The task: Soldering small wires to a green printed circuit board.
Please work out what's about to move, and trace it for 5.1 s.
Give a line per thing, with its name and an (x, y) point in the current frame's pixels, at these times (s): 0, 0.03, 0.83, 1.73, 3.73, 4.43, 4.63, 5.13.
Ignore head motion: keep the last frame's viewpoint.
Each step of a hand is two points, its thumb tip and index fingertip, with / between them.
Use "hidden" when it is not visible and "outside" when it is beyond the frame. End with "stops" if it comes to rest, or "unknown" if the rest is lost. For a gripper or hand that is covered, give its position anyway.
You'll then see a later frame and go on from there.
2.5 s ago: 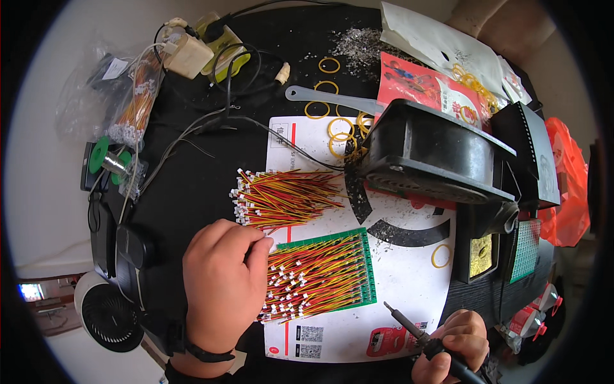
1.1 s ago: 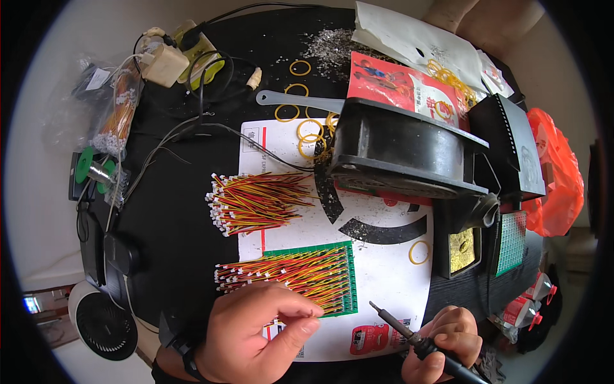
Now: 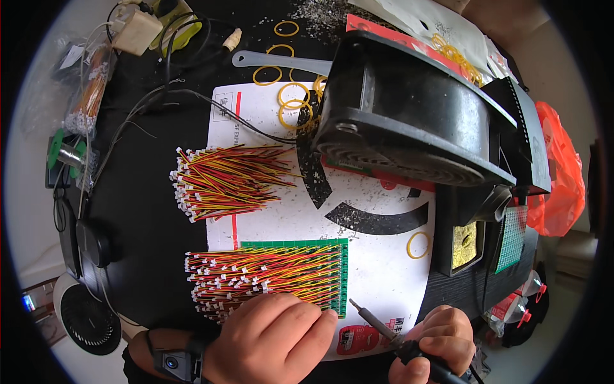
soldering iron: (407, 350) (406, 350) (392, 346) (398, 350) (392, 351) (399, 355) (409, 355) (407, 354)
left hand: (317, 323)/(329, 312) (317, 322)/(329, 312) (316, 321)/(322, 309) (318, 322)/(323, 310) (318, 323)/(322, 313) (316, 321)/(320, 311) (327, 322)/(336, 310) (182, 176)/(189, 147)
right hand: (413, 360)/(432, 340) (411, 360)/(430, 340) (392, 356)/(412, 338) (395, 360)/(416, 343) (392, 359)/(411, 342) (406, 367)/(421, 349) (418, 366)/(430, 346) (422, 354)/(424, 353)

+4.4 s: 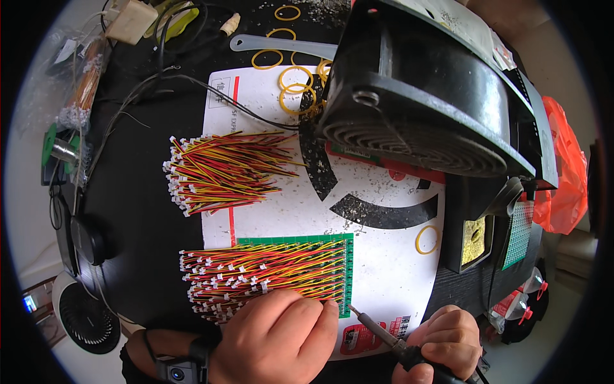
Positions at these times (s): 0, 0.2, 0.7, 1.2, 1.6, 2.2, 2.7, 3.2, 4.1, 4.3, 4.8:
soldering iron: (410, 356) (420, 356) (417, 355) (421, 353) (420, 355) (430, 343) (424, 369) (437, 323) (434, 359) (427, 355) (408, 356)
red and yellow wire with white connector: hidden hidden hidden hidden (207, 185) (198, 162) (217, 219) (201, 240) (341, 352) (348, 335) (323, 303)
left hand: (324, 321)/(328, 311) (335, 322)/(345, 309) (181, 168)/(188, 137) (191, 185)/(203, 174) (178, 205)/(190, 188) (165, 205)/(181, 171) (197, 231)/(205, 220) (212, 266)/(207, 251) (303, 344)/(339, 338) (316, 337)/(344, 330) (316, 325)/(325, 312)
right hand: (416, 369)/(432, 350) (429, 368)/(441, 346) (432, 355)/(435, 354) (434, 350)/(436, 349) (434, 350)/(433, 353) (444, 333)/(445, 347) (436, 370)/(445, 353) (441, 331)/(451, 312) (444, 371)/(457, 346) (426, 365)/(444, 345) (407, 364)/(428, 346)

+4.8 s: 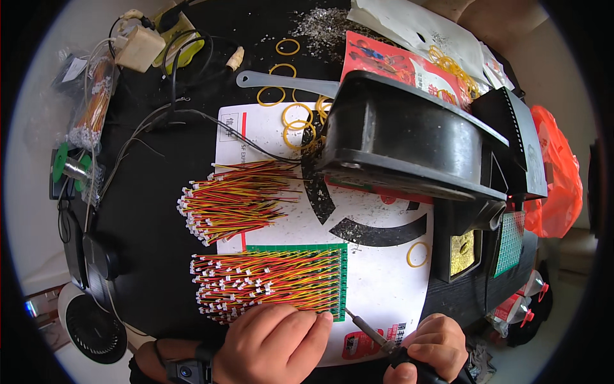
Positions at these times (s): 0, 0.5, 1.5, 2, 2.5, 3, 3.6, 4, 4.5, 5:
right hand: (399, 365)/(418, 348) (390, 362)/(409, 346) (389, 366)/(409, 351) (392, 366)/(412, 349) (394, 365)/(414, 347) (387, 362)/(408, 344) unknown

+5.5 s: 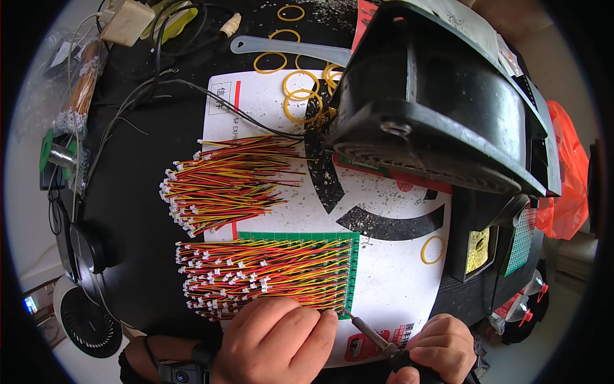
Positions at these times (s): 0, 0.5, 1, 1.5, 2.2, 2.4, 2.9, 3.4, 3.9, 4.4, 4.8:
soldering iron: (400, 358) (410, 363) (419, 366) (420, 366) (418, 367) (416, 366) (428, 366) (421, 361) (423, 365) (419, 361) (415, 360)
red and yellow wire with white connector: hidden hidden hidden (220, 225) (228, 223) (226, 223) (265, 349) (262, 368) (299, 346) (353, 341) (325, 310)
left hand: (321, 327)/(325, 319) (319, 328)/(325, 316) (318, 320)/(332, 312) (193, 232)/(189, 224) (183, 222)/(185, 208) (184, 220)/(185, 210) (238, 328)/(244, 330) (291, 339)/(310, 329) (291, 343)/(289, 332) (322, 342)/(340, 333) (320, 330)/(329, 319)
right hand: (398, 369)/(421, 352) (416, 379)/(433, 357) (431, 378)/(441, 355) (428, 376)/(440, 355) (424, 375)/(438, 356) (425, 375)/(439, 357) (431, 376)/(448, 356) (422, 373)/(438, 351) (429, 375)/(446, 353) (426, 373)/(445, 352) (421, 372)/(440, 350)

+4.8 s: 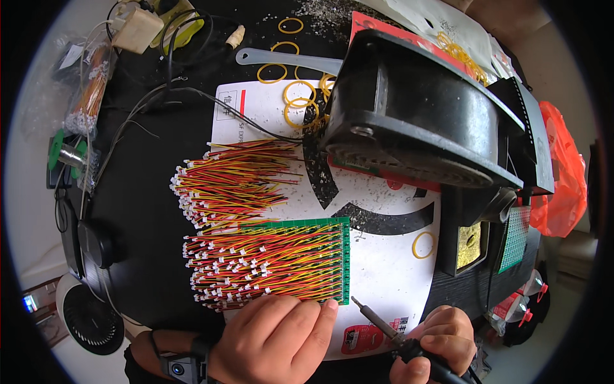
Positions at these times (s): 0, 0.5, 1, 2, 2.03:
soldering iron: (408, 348) (398, 345) (395, 343) (399, 346) (399, 346)
right hand: (414, 360)/(432, 339) (400, 356)/(420, 337) (395, 355)/(415, 335) (400, 356)/(420, 338) (400, 357)/(419, 339)

